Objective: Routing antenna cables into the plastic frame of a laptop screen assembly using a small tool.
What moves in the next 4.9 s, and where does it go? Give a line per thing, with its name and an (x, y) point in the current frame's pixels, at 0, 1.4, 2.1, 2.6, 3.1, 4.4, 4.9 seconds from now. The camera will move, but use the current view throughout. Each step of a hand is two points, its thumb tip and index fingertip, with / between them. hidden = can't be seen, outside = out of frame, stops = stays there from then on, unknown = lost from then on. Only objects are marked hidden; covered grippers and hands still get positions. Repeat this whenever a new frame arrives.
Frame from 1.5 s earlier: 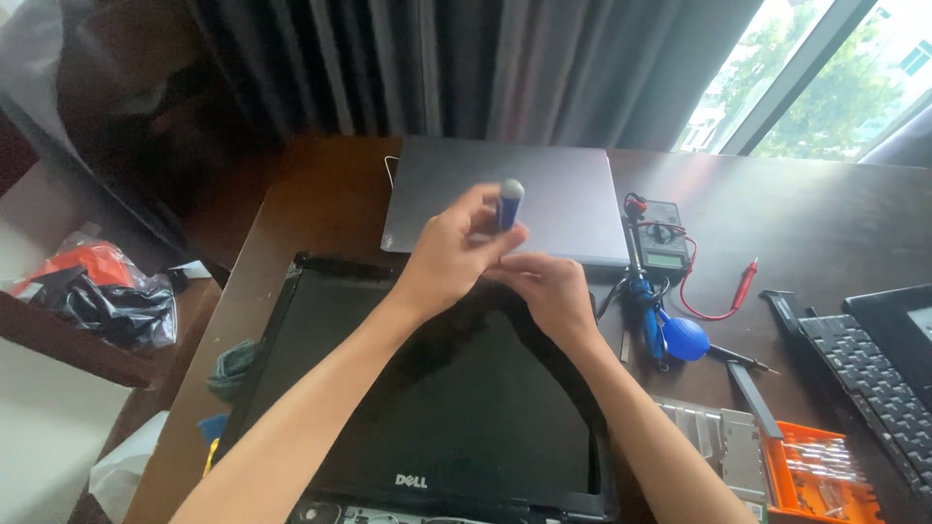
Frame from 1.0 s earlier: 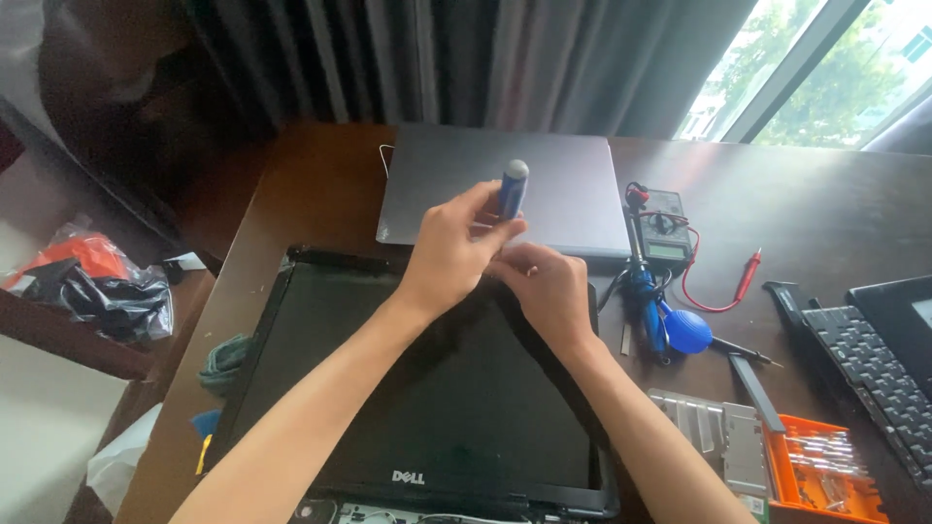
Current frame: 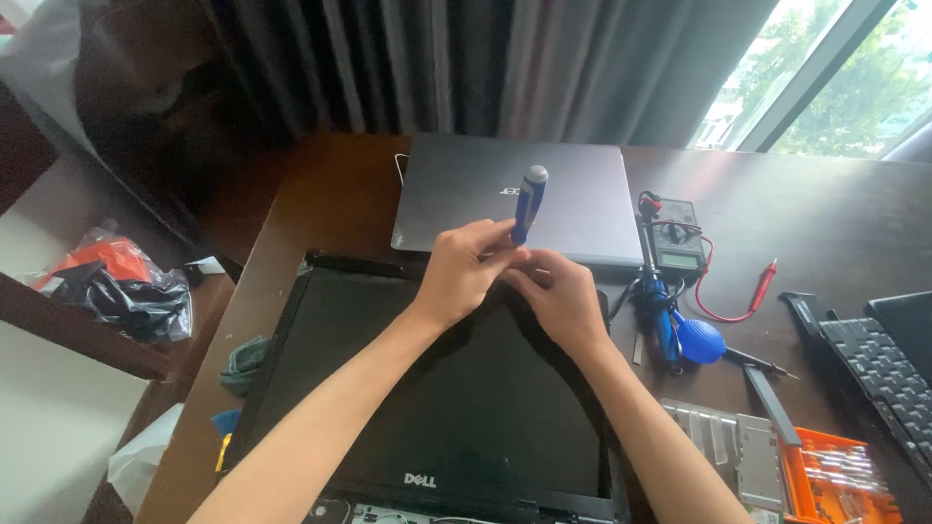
blue-handled screwdriver: (526, 213) (454, 170) (437, 167) (565, 246) (568, 262) (561, 252) (562, 255)
left hand: (524, 253)/(532, 230) (462, 218)/(470, 216) (453, 217)/(460, 209) (525, 270)/(531, 267) (518, 274)/(521, 270) stops
right hand: (504, 270)/(510, 266) (524, 291)/(536, 279) (532, 293)/(543, 284) (687, 347)/(679, 328) (714, 446)/(704, 432) (656, 321)/(646, 328) (698, 419)/(680, 415)

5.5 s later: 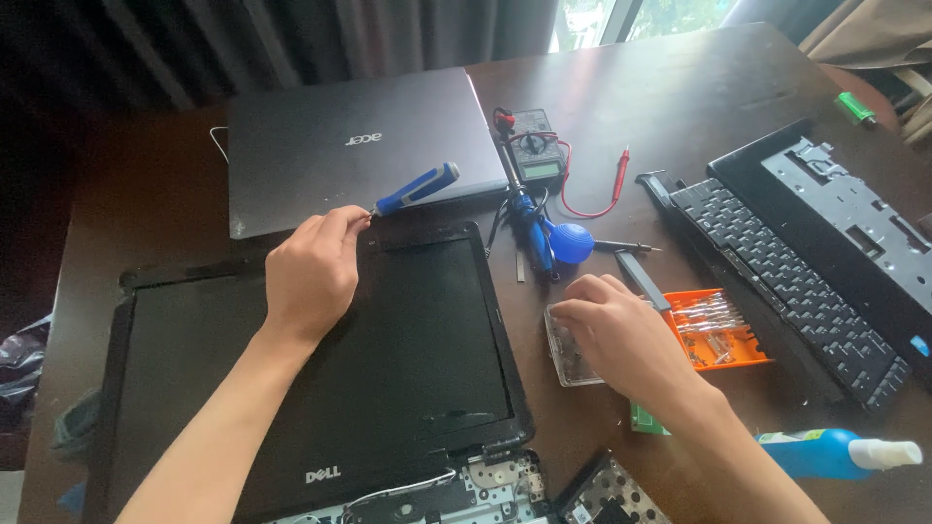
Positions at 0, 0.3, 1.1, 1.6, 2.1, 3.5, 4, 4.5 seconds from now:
blue-handled screwdriver: (408, 194) (408, 194) (412, 198) (411, 195) (411, 197) (462, 131) (485, 147) (485, 146)
left hand: (361, 220)/(364, 217) (360, 220)/(364, 216) (366, 221)/(369, 219) (362, 225)/(363, 220) (363, 226)/(366, 220) (466, 185)/(470, 178) (482, 187)/(490, 188) (483, 191)/(489, 191)
right hand: (560, 322)/(548, 324) (559, 319)/(552, 313) (527, 257)/(522, 257) (473, 217)/(464, 224) (469, 233)/(466, 228) (484, 172)/(474, 151) (475, 182)/(453, 148) (479, 180)/(455, 157)

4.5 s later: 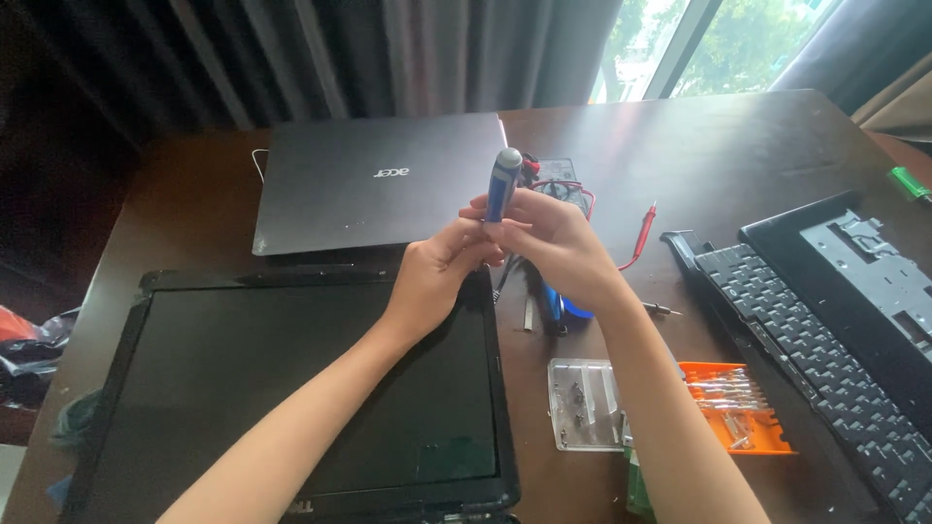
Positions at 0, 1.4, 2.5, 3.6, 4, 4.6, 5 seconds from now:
left hand: (493, 239)/(501, 239) (480, 233)/(499, 232) (457, 210)/(467, 197) (507, 175)/(535, 148) (506, 179)/(529, 150) (498, 179)/(521, 148) (494, 182)/(520, 148)

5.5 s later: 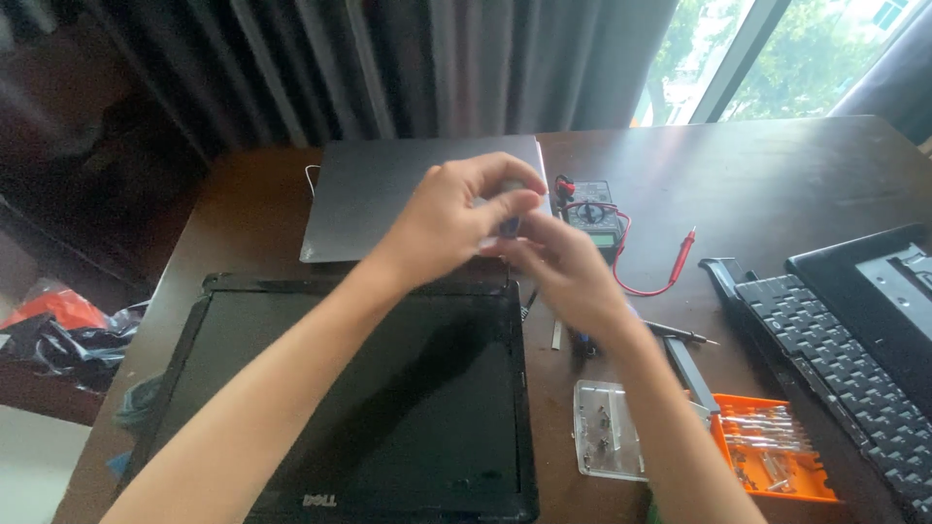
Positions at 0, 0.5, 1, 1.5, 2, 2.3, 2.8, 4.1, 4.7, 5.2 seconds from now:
blue-handled screwdriver: (510, 221) (509, 219) (513, 208) (468, 185) (471, 262) (455, 247) (308, 279) (132, 362) (135, 363) (137, 355)
left hand: (536, 191)/(549, 180) (536, 190)/(540, 155) (524, 223)/(523, 215) (496, 178)/(494, 198) (486, 296)/(468, 283) (489, 293)/(470, 274) (335, 305)/(305, 309) (181, 351)/(153, 363) (182, 353)/(158, 372) (185, 355)/(171, 370)
right hand: (499, 244)/(492, 224) (512, 268)/(523, 251) (499, 302)/(514, 281) (501, 305)/(515, 285) (506, 316)/(515, 285) (508, 312)/(514, 282) (601, 277)/(589, 263) (596, 404)/(599, 410) (609, 425)/(600, 427) (587, 407)/(588, 413)

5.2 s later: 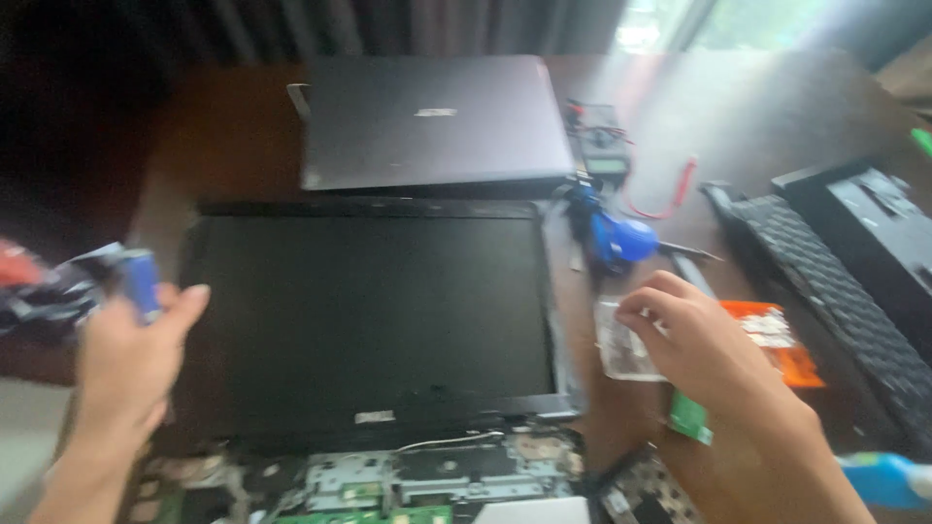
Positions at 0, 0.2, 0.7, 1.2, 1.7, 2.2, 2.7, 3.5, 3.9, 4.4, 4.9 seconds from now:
blue-handled screwdriver: (143, 291) (151, 300) (220, 210) (273, 169) (280, 182) (316, 193) (340, 216) (322, 130) (303, 110) (291, 111) (291, 114)
left hand: (196, 291)/(183, 307) (197, 295)/(187, 315) (251, 224)/(243, 210) (293, 175)/(290, 182) (291, 190)/(284, 195) (301, 211)/(311, 189) (321, 212)/(326, 207) (306, 226)/(309, 175) (307, 191)/(319, 186) (304, 186)/(324, 179) (303, 194)/(319, 186)
right hand: (624, 318)/(622, 324) (579, 295)/(577, 296) (365, 182)/(368, 185) (310, 173)/(314, 182) (309, 192)/(313, 193) (353, 155)/(354, 160) (353, 172)/(345, 164) (347, 107)/(347, 87) (292, 92)/(288, 57) (279, 99)/(275, 55) (275, 106)/(275, 60)

